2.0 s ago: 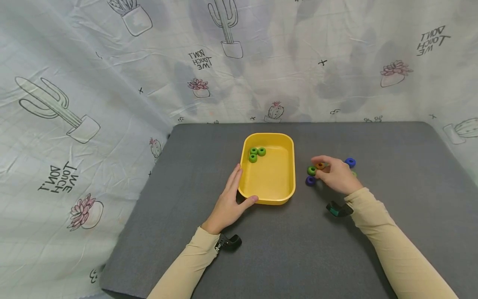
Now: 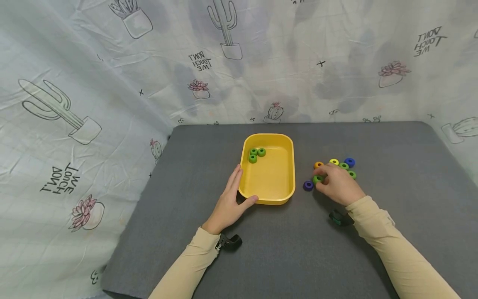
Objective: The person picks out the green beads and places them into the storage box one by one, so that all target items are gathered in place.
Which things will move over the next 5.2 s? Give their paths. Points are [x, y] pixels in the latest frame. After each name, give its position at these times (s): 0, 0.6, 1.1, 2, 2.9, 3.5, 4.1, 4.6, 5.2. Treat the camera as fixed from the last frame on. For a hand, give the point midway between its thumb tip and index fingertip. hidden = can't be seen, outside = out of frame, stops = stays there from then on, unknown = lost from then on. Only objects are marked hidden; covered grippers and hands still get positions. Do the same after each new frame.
green bead: [317, 179] [316, 175] [315, 171] [292, 156] [264, 143] [260, 149] [261, 154] stops
right hand: [315, 180] [313, 176] [313, 172] [290, 157] [262, 143] [256, 150] [258, 156] stops

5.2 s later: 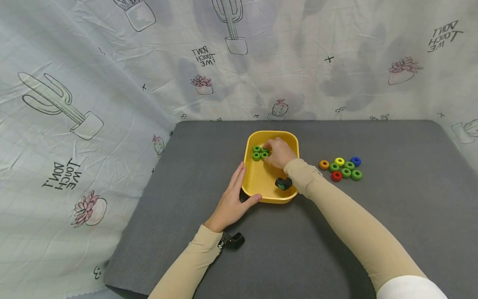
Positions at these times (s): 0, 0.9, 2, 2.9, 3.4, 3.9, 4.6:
right hand: [262, 154] [269, 144] [317, 164] [340, 175] [340, 178] [342, 180] [344, 182]

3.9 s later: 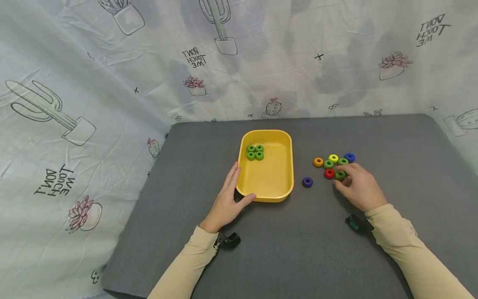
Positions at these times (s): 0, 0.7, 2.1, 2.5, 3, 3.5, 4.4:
green bead: [340, 175] [339, 178] [336, 173] [328, 170] [306, 161] [278, 153] [253, 149]
right hand: [335, 177] [337, 179] [333, 176] [326, 173] [304, 163] [275, 155] [251, 151]

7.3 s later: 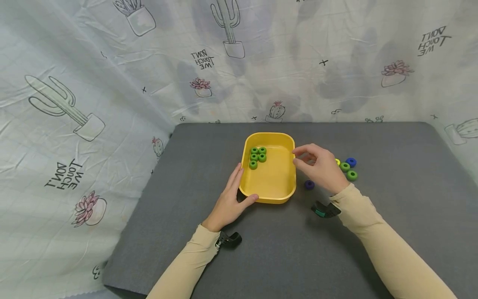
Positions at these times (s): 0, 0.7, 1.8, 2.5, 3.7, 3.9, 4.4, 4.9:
green bead: [330, 167] [330, 167] [331, 165] [327, 169] [324, 168] [324, 167] [317, 165] [296, 159]
right hand: [293, 157] [320, 154] [326, 165] [323, 167] [322, 169] [320, 168] [315, 166] [294, 160]

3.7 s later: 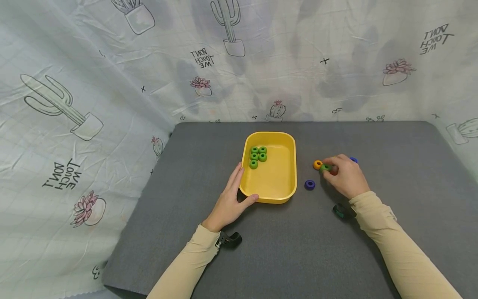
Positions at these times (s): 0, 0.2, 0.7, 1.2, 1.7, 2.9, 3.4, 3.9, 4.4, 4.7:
green bead: [326, 168] [325, 166] [319, 165] [297, 158] [272, 153] [263, 161] stops
right hand: [323, 169] [322, 167] [317, 165] [295, 159] [268, 155] [259, 162] [259, 163] [259, 158] [266, 156] [279, 159]

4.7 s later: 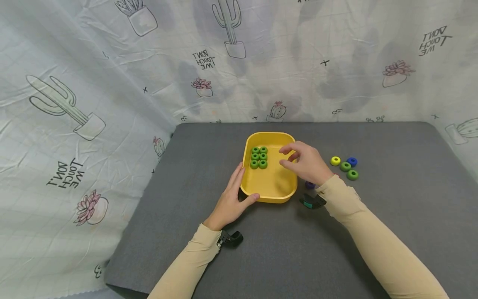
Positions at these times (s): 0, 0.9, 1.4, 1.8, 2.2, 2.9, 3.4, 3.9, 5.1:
green bead: [353, 174] [353, 174] [353, 174] [353, 174] [352, 175] [351, 178] [350, 178] [348, 179] [302, 163]
right hand: [279, 159] [319, 168] [338, 172] [347, 174] [347, 176] [349, 179] [348, 179] [347, 179] [300, 163]

